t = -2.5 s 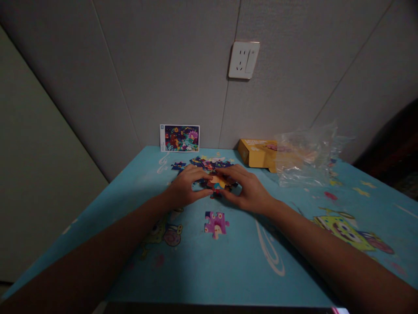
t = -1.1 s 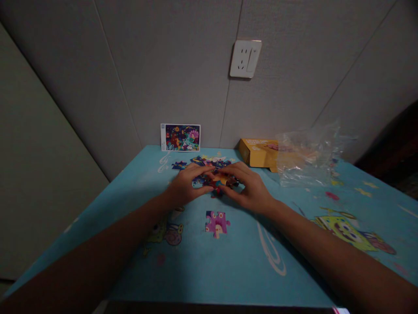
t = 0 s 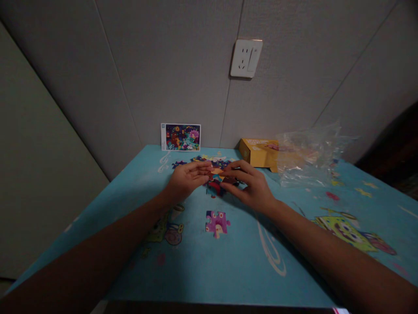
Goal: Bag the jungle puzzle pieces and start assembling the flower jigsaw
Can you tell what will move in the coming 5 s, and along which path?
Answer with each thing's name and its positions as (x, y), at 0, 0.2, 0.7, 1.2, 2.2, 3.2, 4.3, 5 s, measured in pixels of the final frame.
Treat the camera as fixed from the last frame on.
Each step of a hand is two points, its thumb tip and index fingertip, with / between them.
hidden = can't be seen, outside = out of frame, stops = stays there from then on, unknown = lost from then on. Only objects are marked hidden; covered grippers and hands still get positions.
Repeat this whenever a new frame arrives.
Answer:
orange and teal jigsaw piece: (217, 174) (218, 173) (213, 173) (207, 170) (192, 164) hidden hidden hidden
left hand: (209, 180)/(212, 165) (212, 183)/(213, 164) (208, 179)/(213, 163) (201, 173)/(207, 156) (189, 172)/(186, 154) (212, 185)/(215, 167) (210, 178)/(214, 169) (210, 181)/(213, 161)
right hand: (223, 184)/(220, 178) (224, 183)/(222, 181) (228, 184)/(218, 184) (228, 181)/(221, 174) (228, 180)/(223, 175) (227, 173)/(227, 173) (226, 180)/(218, 178) (232, 179)/(219, 172)

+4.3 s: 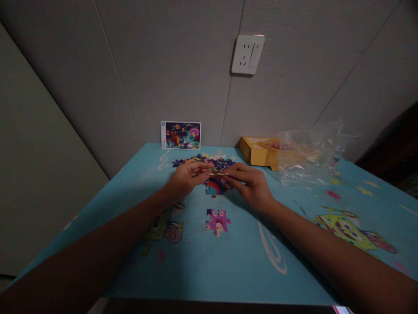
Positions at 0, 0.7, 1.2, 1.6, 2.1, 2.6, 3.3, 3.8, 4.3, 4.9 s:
reddish-brown jigsaw piece: (219, 174) (222, 173) (218, 173) (218, 173) (217, 173) (216, 175) (190, 164) (194, 169) (194, 169) hidden
teal jigsaw piece with red arc: (214, 188) (214, 188) (214, 188) (214, 188) (214, 188) (214, 188) (214, 188) (214, 188) (212, 190) (217, 179)
left hand: (210, 176)/(215, 167) (211, 179)/(213, 159) (211, 178)/(212, 157) (212, 182)/(212, 157) (210, 179)/(211, 157) (212, 185)/(214, 161) (192, 165)/(181, 154) (190, 172)/(187, 162) (192, 173)/(189, 163) (213, 189)/(215, 173)
right hand: (226, 178)/(218, 176) (233, 177)/(220, 170) (234, 180)/(221, 178) (234, 180)/(221, 179) (233, 182)/(221, 182) (234, 181)/(222, 182) (225, 189)/(218, 179) (217, 198)/(213, 179) (218, 197)/(216, 185) (222, 185)/(223, 173)

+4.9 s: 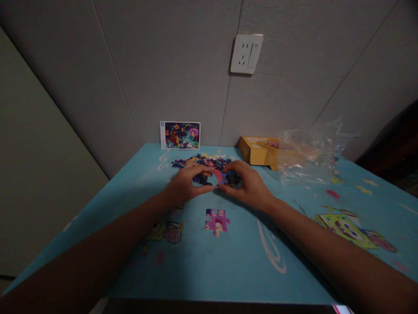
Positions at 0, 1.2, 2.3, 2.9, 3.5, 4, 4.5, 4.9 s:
teal jigsaw piece with red arc: (216, 179) (216, 177) (216, 177) (212, 171) (188, 161) (187, 161) (189, 163) hidden
left hand: (212, 188)/(214, 173) (208, 178)/(214, 169) (208, 178)/(214, 166) (204, 172)/(207, 159) (190, 161)/(188, 155) (191, 163)/(189, 159) (185, 167)/(191, 164) (202, 175)/(205, 162)
right hand: (221, 185)/(222, 173) (221, 180)/(225, 174) (222, 181)/(223, 172) (221, 177)/(223, 171) (222, 184)/(221, 173) (220, 189)/(215, 176) (220, 187)/(216, 176) (221, 181)/(219, 169)

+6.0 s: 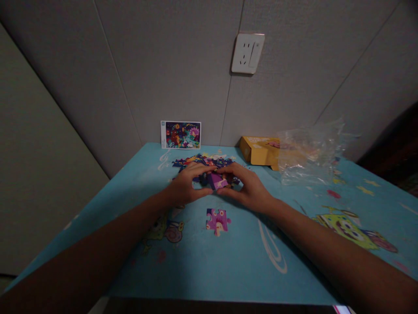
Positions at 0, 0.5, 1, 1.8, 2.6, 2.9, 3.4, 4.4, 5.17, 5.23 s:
purple jigsaw piece with pale pink patch: (219, 181) (212, 182) (207, 187) hidden hidden hidden hidden hidden (189, 171) (189, 171)
pink spotted jigsaw piece with dark edge: hidden hidden hidden hidden (208, 157) (206, 169) (218, 181) (209, 188) (228, 203) (233, 209)
left hand: (211, 190)/(217, 168) (207, 176)/(213, 169) (208, 177)/(214, 172) (206, 184)/(207, 171) (202, 183)/(204, 173) (207, 175)/(207, 159) (214, 179)/(214, 173) (212, 179)/(212, 172) (221, 201)/(215, 191) (220, 215)/(217, 200)
right hand: (219, 191)/(216, 173) (219, 191)/(216, 175) (221, 195)/(209, 177) (218, 193)/(211, 179) (207, 167)/(204, 149) (211, 183)/(202, 158) (215, 193)/(216, 159) (225, 190)/(214, 173) (225, 200)/(226, 193) (229, 207)/(230, 200)

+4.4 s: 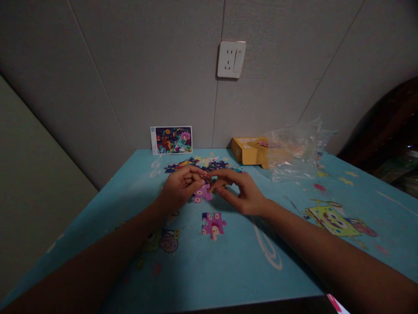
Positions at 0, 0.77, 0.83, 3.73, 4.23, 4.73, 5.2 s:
pink spotted jigsaw piece with dark edge: (202, 193) (222, 206) (227, 211) (232, 225) stops
left hand: (205, 183)/(205, 176) (215, 205)/(209, 194) (215, 219)/(212, 204) unknown
right hand: (218, 193)/(206, 177) (219, 203)/(219, 196) (224, 210)/(224, 202) (231, 223)/(227, 214) (234, 223)/(229, 212) (230, 221)/(231, 210) (236, 228)/(240, 211)

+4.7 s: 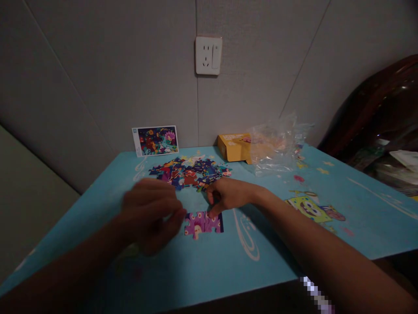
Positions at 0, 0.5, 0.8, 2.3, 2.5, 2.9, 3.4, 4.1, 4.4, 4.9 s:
right hand: (212, 220)/(213, 208) (218, 226)/(223, 209) (224, 230)/(222, 210) (215, 238)/(210, 211) (215, 239)/(210, 211) (210, 231)/(206, 207) (212, 230)/(206, 211) stops

